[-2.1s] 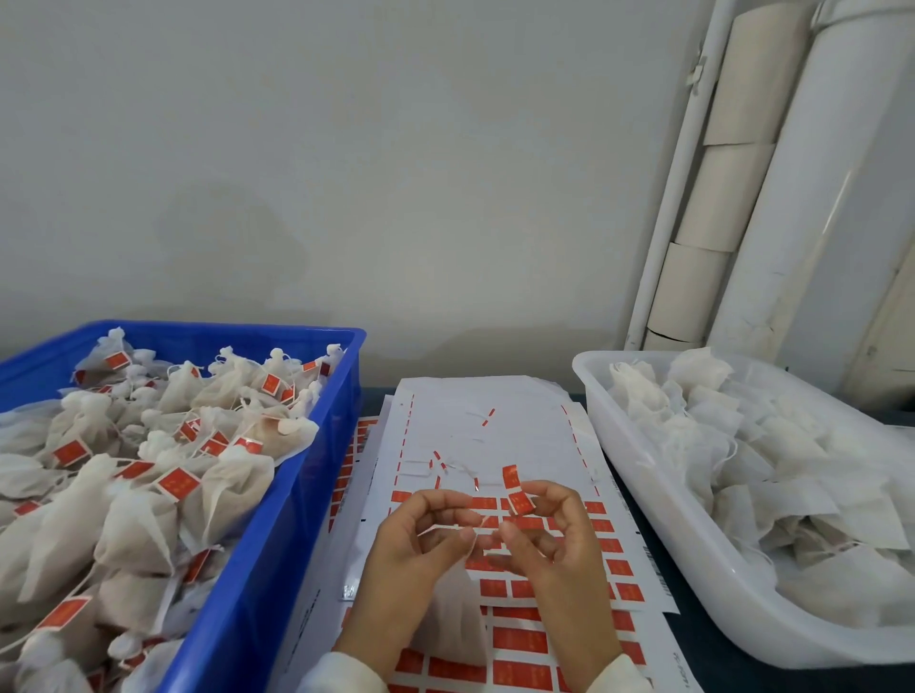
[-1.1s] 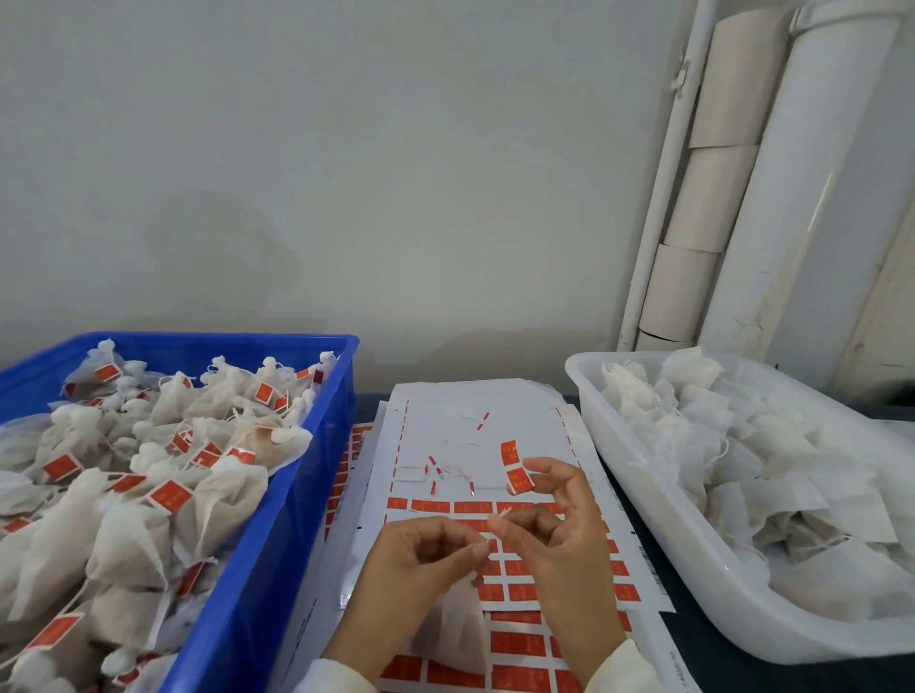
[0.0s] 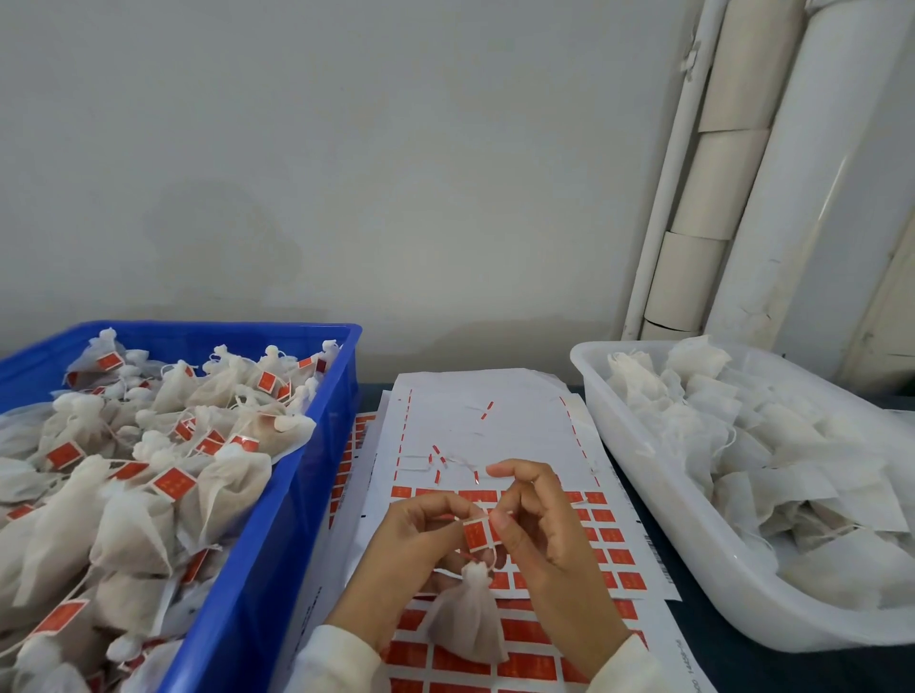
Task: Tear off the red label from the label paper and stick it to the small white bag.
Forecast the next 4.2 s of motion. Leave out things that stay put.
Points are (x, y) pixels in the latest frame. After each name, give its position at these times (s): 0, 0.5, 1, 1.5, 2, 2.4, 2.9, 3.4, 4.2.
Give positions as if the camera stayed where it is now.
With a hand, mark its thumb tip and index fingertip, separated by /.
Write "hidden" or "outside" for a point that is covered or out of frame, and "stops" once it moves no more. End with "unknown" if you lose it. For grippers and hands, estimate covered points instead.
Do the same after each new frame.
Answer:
small white bag: (466, 617) (467, 617) (467, 618) (467, 616) (467, 614) (467, 614) (467, 615) (469, 616) (496, 629)
red label: (476, 534) (481, 532) (481, 532) (484, 531) (479, 538) (484, 536) (490, 517) (486, 527) (503, 523)
left hand: (483, 525)/(490, 522) (487, 520)/(489, 517) (486, 520)/(490, 517) (483, 518)/(489, 517) (485, 520)/(490, 520) (491, 512)/(495, 518) (492, 525)/(495, 504) (479, 513)/(478, 511) (515, 525)/(503, 493)
right hand: (488, 508)/(486, 474) (495, 505)/(492, 473) (487, 511)/(492, 476) (486, 510)/(491, 476) (478, 521)/(484, 479) (482, 520)/(492, 477) (492, 506)/(496, 499) (489, 512)/(491, 518) (502, 505)/(488, 484)

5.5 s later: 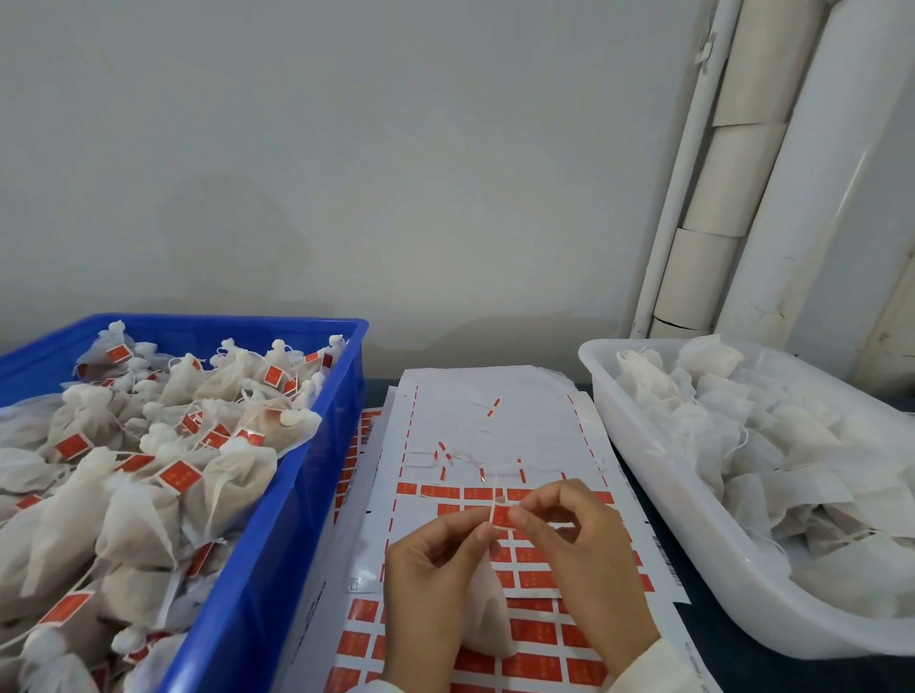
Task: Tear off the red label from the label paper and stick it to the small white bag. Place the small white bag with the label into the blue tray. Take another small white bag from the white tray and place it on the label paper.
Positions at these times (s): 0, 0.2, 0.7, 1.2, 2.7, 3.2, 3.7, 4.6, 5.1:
small white bag: (486, 612) (486, 611) (488, 615) (485, 615) hidden hidden (203, 405) stops
left hand: (492, 523)/(494, 508) (495, 521)/(496, 513) (498, 526)/(506, 521) (496, 512)/(504, 524) unknown

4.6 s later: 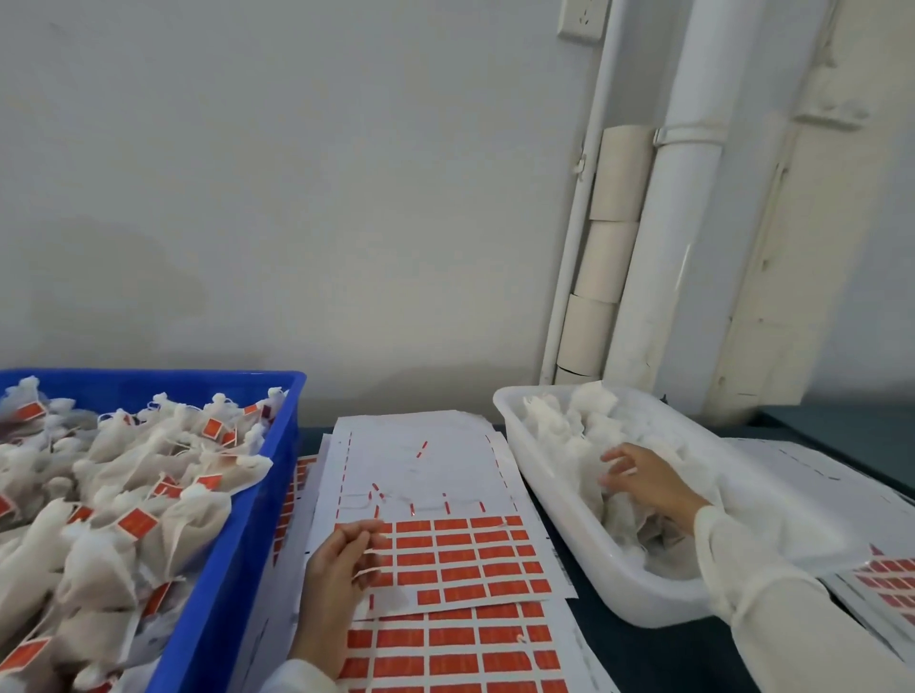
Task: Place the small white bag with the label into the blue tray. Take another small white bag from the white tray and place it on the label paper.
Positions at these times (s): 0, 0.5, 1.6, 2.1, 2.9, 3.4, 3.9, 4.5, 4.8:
small white bag: hidden (590, 451) (568, 443) (426, 564) (392, 566) (407, 575) (408, 575) (405, 578) (399, 579)
left hand: (362, 531)/(383, 529) (365, 532)/(384, 531) (383, 533)/(400, 530) (419, 535)/(420, 523) (387, 522)/(376, 536) (410, 530)/(410, 517) (426, 533)/(423, 545) (413, 533)/(405, 530) (405, 534)/(400, 530)
right hand: (603, 488)/(602, 467) (594, 481)/(583, 446) (588, 398)/(592, 407) (426, 517)/(436, 524) (406, 550)/(412, 534) (413, 530)/(410, 532) (429, 534)/(423, 537) (457, 523)/(461, 537) (461, 524)/(470, 529)

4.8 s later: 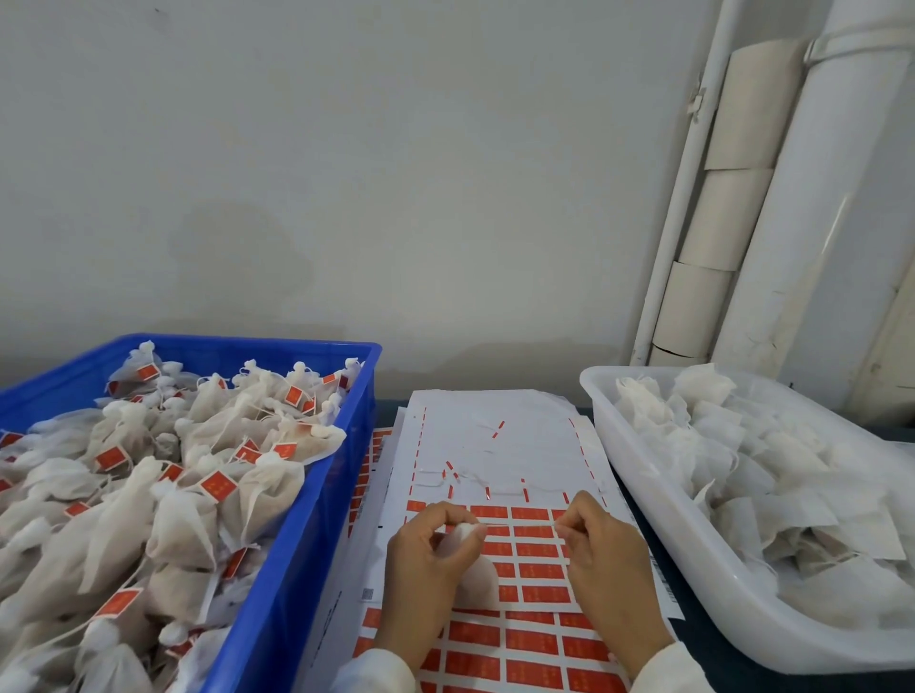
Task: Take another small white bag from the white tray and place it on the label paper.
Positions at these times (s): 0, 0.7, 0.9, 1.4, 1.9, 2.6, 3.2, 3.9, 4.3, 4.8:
small white bag: (473, 570) (473, 571) (475, 566) (467, 565) (469, 575) (480, 594) (479, 582) (473, 573) (468, 575) (496, 585)
left hand: (481, 522)/(475, 517) (486, 528)/(473, 523) (499, 537)/(480, 526) (485, 525)/(489, 518) (490, 524)/(486, 522) (504, 559)/(514, 564) (506, 541)/(494, 519) (487, 525)/(492, 549) (488, 527)/(496, 530) (513, 568)/(514, 548)
right hand: (543, 517)/(554, 524) (539, 522)/(550, 538) (554, 515)/(565, 526) (510, 536)/(515, 531) (486, 607)/(480, 596) (495, 549)/(493, 556) (492, 547)/(494, 549) (550, 523)/(550, 535) (487, 598)/(481, 602) (505, 540)/(497, 549)

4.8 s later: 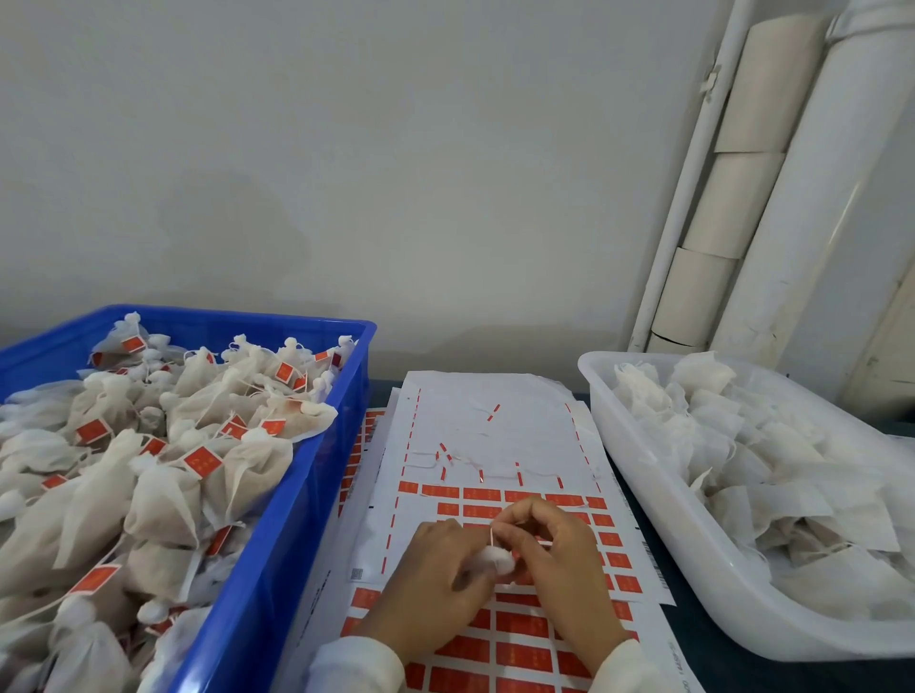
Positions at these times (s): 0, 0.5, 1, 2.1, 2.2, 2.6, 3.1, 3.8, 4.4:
left hand: (506, 551)/(507, 531) (485, 524)/(501, 548) (478, 518)/(493, 534) (486, 519)/(476, 522) (486, 518)/(471, 516) (484, 515)/(471, 497) (483, 510)/(461, 502) (470, 507)/(474, 507) (468, 504)/(470, 509)
right hand: (498, 523)/(490, 531) (495, 525)/(483, 526) (492, 527)/(476, 528) (485, 532)/(491, 538) (486, 529)/(492, 538) (486, 529)/(489, 539) (479, 525)/(489, 529) (484, 527)/(493, 539) (510, 512)/(514, 527)

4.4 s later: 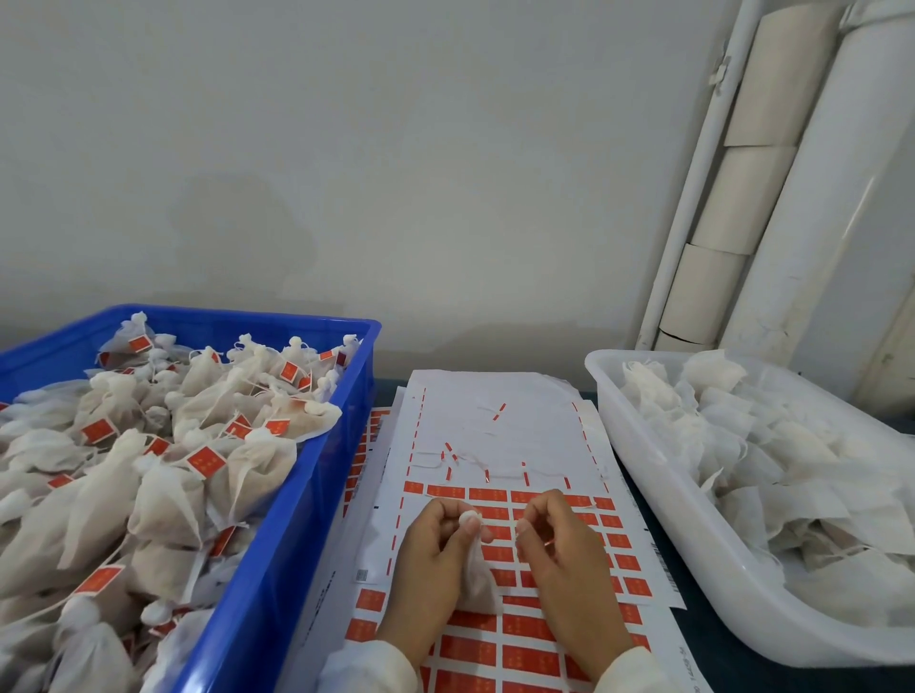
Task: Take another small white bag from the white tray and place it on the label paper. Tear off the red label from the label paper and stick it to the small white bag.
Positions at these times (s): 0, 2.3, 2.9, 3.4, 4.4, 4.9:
small white bag: (478, 572) (363, 674) (384, 594) (400, 593) (412, 589) (413, 588)
left hand: (473, 505)/(476, 509) (365, 517)/(356, 516) (437, 506)/(398, 508) (445, 528)/(423, 509) stops
right hand: (516, 513)/(520, 528) (465, 583)/(464, 515) (484, 642)/(473, 586) (435, 532)/(449, 514) (454, 525)/(457, 534) (442, 533)/(456, 537)

